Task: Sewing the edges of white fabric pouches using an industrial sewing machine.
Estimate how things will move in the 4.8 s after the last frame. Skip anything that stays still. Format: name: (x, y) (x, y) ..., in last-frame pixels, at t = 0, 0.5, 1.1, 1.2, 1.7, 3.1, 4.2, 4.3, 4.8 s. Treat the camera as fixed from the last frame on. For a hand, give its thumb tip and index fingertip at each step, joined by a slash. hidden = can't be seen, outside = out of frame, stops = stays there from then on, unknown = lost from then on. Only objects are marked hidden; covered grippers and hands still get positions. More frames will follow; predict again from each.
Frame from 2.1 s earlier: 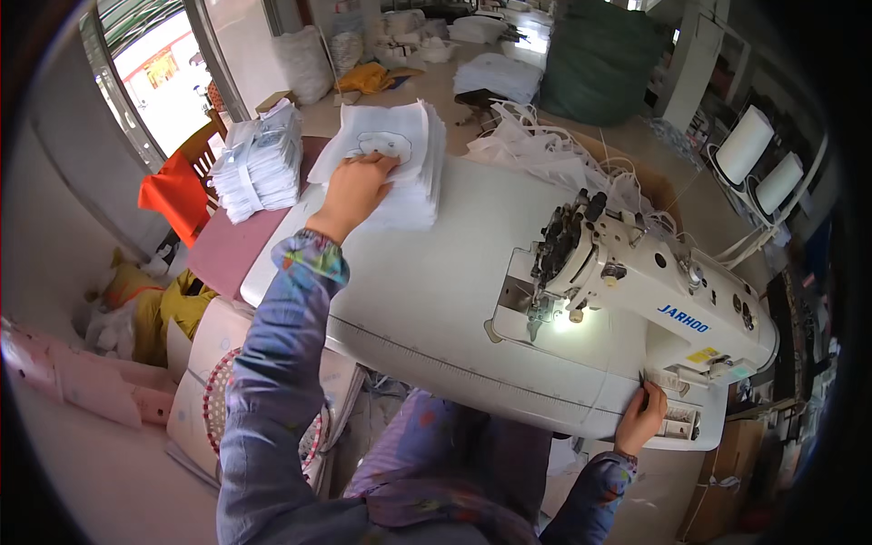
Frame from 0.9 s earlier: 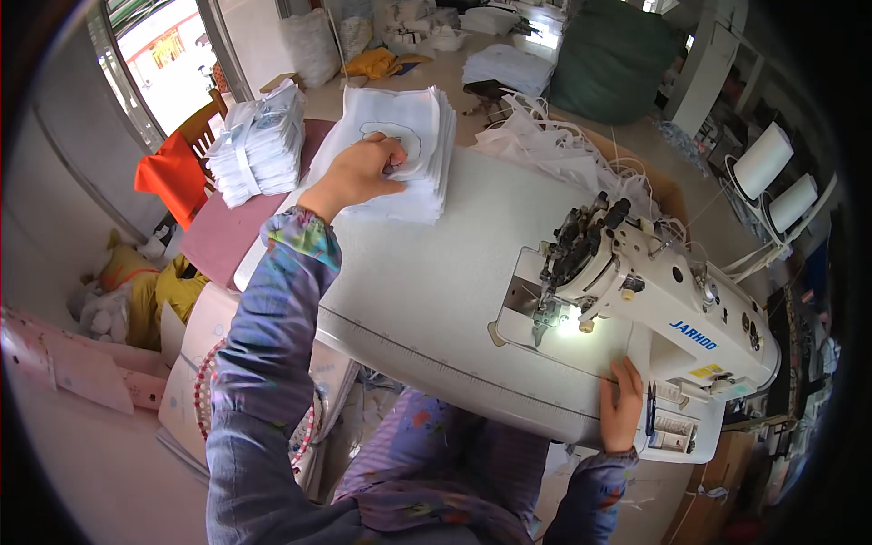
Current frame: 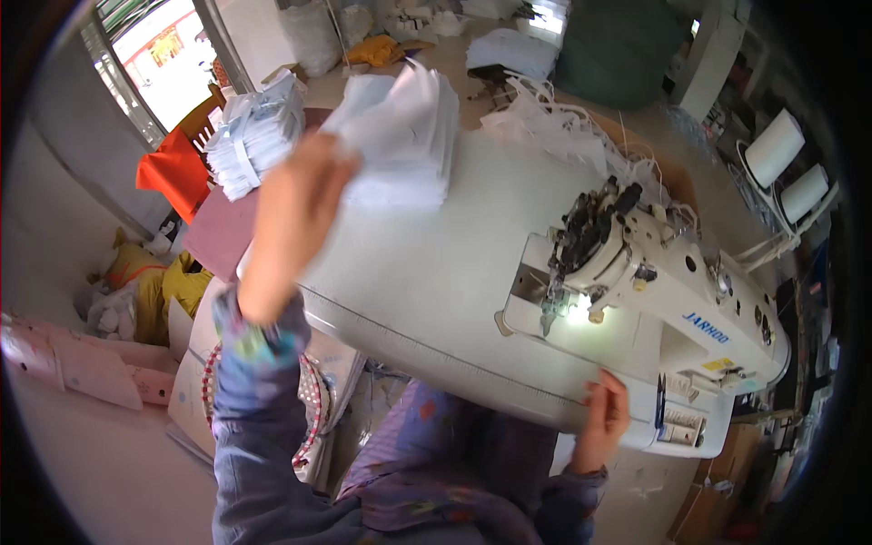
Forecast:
white fabric pouch with puppy print: (379, 120) (458, 355) (455, 356) (457, 354) (461, 357) (462, 350) (470, 349) (474, 346) (481, 344)
left hand: (346, 178)/(345, 161) (466, 392)/(469, 366) (496, 292)/(503, 281) (495, 293)/(505, 283) (497, 283)/(500, 281) (521, 293)/(519, 284) (520, 342)/(538, 309) (525, 340)/(541, 306) (533, 334)/(548, 301)
right hand: (597, 387)/(597, 371) (494, 380)/(508, 345) (495, 379)/(505, 344) (495, 381)/(513, 342) (500, 375)/(530, 332) (482, 398)/(497, 369) (489, 406)/(508, 373) (494, 402)/(513, 370) (504, 398)/(522, 366)

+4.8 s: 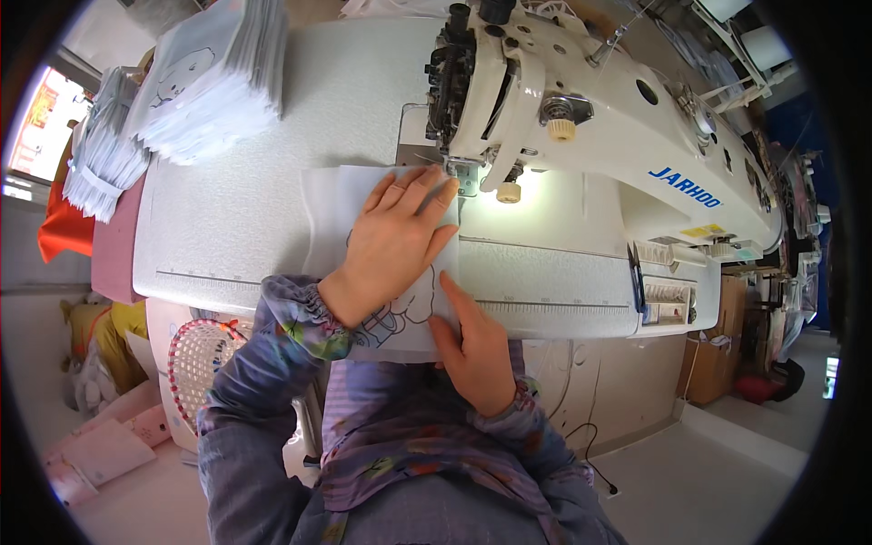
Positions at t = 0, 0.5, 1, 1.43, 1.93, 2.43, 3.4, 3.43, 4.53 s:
white fabric pouch with puppy print: (381, 262) (388, 255) (386, 253) (385, 251) (383, 252) (382, 250) (384, 206) (384, 201) (380, 122)
left hand: (447, 228)/(453, 183) (434, 256)/(441, 215) (418, 345)/(433, 318) (407, 353)/(437, 330) (410, 360)/(438, 336) (408, 346)/(432, 316) (406, 298)/(435, 267) (406, 293)/(435, 262) (286, 140)/(283, 137)
right hand: (434, 319)/(443, 274) (450, 323)/(460, 274) (458, 326)/(458, 283) (445, 334)/(464, 287) (452, 336)/(466, 284) (444, 337)/(444, 294) (451, 248)/(454, 197) stops

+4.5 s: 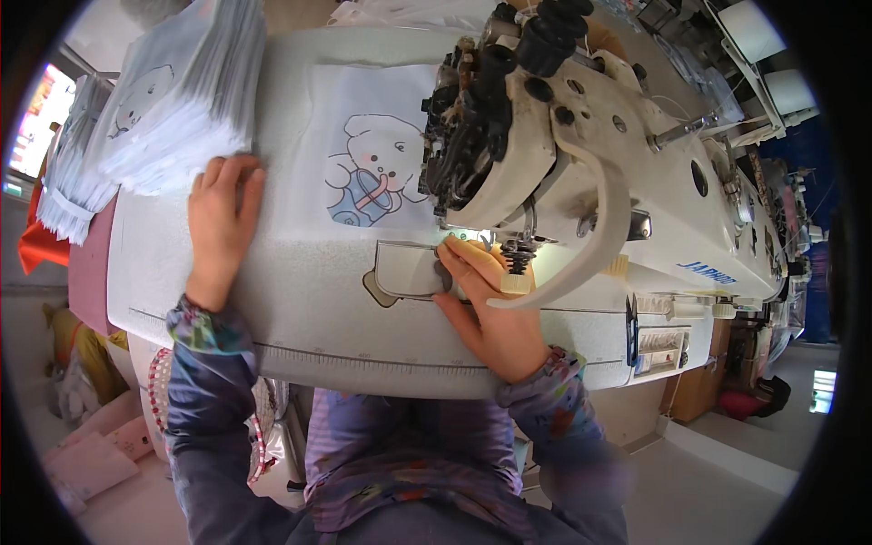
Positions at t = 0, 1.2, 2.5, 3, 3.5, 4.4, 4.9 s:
white fabric pouch with puppy print: (365, 153) (363, 297) (357, 288) (354, 283) (355, 253) (363, 245) (379, 270)
left hand: (260, 172)/(257, 167) (401, 299)/(409, 241) (355, 275)/(369, 252) (324, 274)/(339, 209) (344, 255)/(386, 229) (363, 264)/(410, 250) (394, 305)/(419, 260)
right hand: (446, 302)/(446, 253) (437, 306)/(440, 267) (445, 296)/(422, 257) (405, 360)/(407, 283) (405, 347)/(415, 265) (403, 328)/(424, 248) (424, 318)/(436, 253)

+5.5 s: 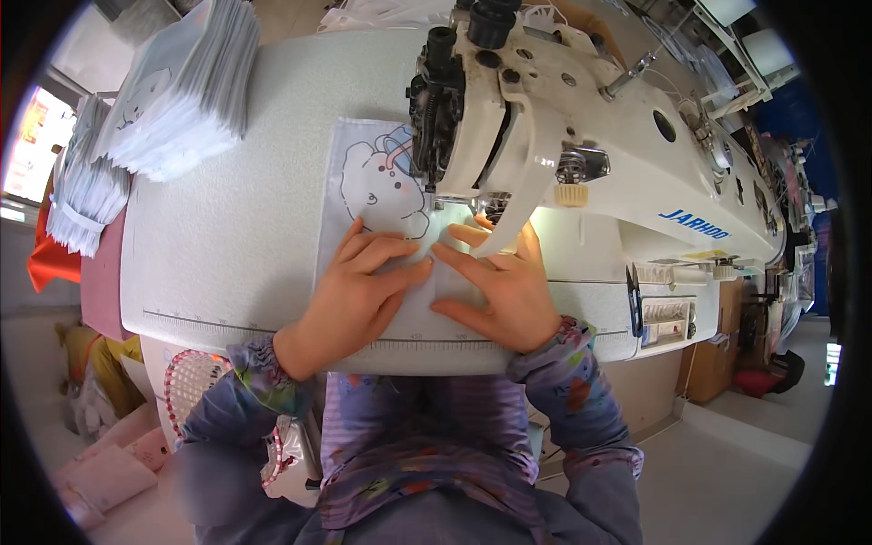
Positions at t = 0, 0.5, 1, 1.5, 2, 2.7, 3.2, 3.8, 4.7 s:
white fabric pouch with puppy print: (384, 229) (381, 165) (379, 137) (372, 139) (344, 254) (349, 256) (347, 255) (351, 240) (349, 151)
left hand: (397, 288)/(423, 267) (395, 234)/(423, 232) (397, 204)/(423, 206) (396, 207)/(417, 200) (431, 275)/(439, 229) (434, 266)/(437, 222) (434, 264)/(437, 223) (412, 296)/(426, 277) (397, 202)/(417, 201)
right hand: (445, 306)/(440, 250) (449, 291)/(444, 235) (453, 284)/(453, 228) (461, 265)/(455, 223) (481, 231)/(476, 213) (493, 221)/(500, 218) (491, 208)/(496, 209) (476, 257)/(442, 229) (478, 255)/(451, 227)

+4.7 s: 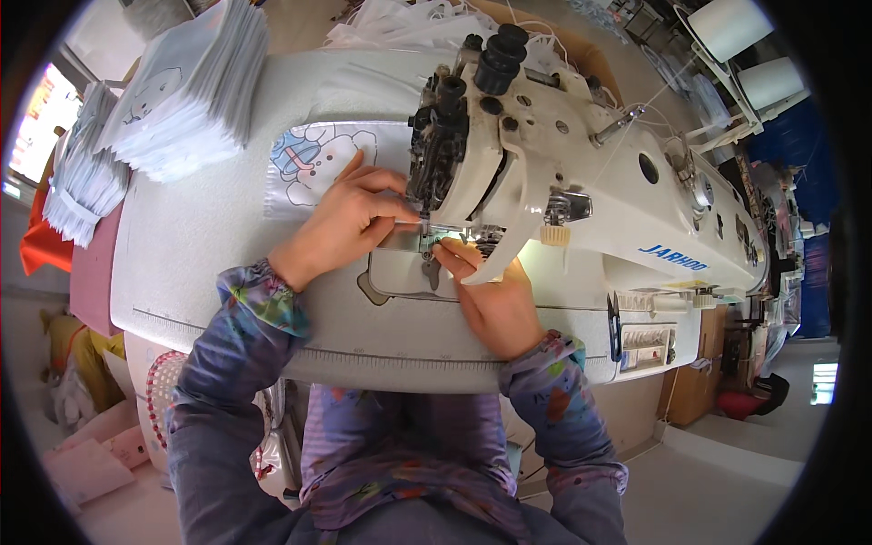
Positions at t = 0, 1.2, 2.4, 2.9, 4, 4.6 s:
white fabric pouch with puppy print: (347, 170) (296, 363) (184, 361) (175, 366) (185, 367) (148, 349)
left hand: (390, 223)/(409, 224) (222, 386)/(237, 349) (226, 399)/(219, 375) (166, 333)/(147, 319) (164, 335)/(146, 321) (163, 357)/(144, 344)
right hand: (465, 279)/(441, 251) (328, 382)/(323, 376) (256, 382)/(229, 347) (234, 392)/(212, 351) (245, 399)/(226, 356) (236, 341)/(232, 315)

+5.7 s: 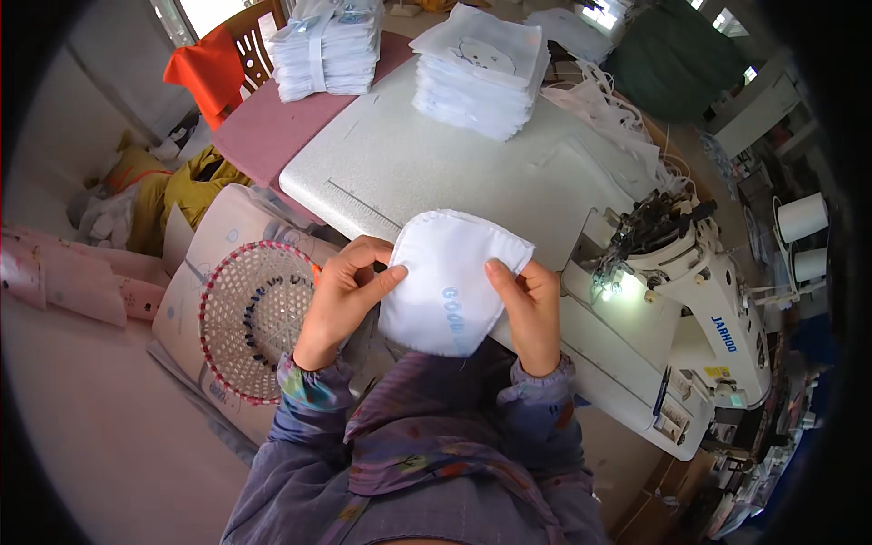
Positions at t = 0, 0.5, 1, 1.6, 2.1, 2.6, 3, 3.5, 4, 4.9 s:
white fabric pouch with puppy print: (450, 282) (335, 158) (318, 141) stops
white fabric pouch with puppy print: (484, 48) (484, 48) (485, 45) (473, 47) (471, 49) (474, 50) (511, 214) (495, 301) (490, 292) (485, 286)
left hand: (398, 267)/(400, 262) (291, 176)/(306, 166) (464, 82)/(491, 50) (478, 61)/(468, 57) (482, 80)/(480, 68) (483, 62)/(470, 60) (498, 282)/(516, 264) (543, 242)/(548, 231) (542, 239)/(534, 230) (539, 248)/(541, 236)
right hand: (487, 268)/(478, 257) (504, 305)/(501, 288) (500, 320)/(502, 307) (498, 324)/(499, 313) (496, 325)/(496, 313) (496, 325)/(497, 314) (550, 306)/(544, 283) (529, 325)/(556, 291) (518, 322)/(544, 291) (515, 318)/(533, 290)

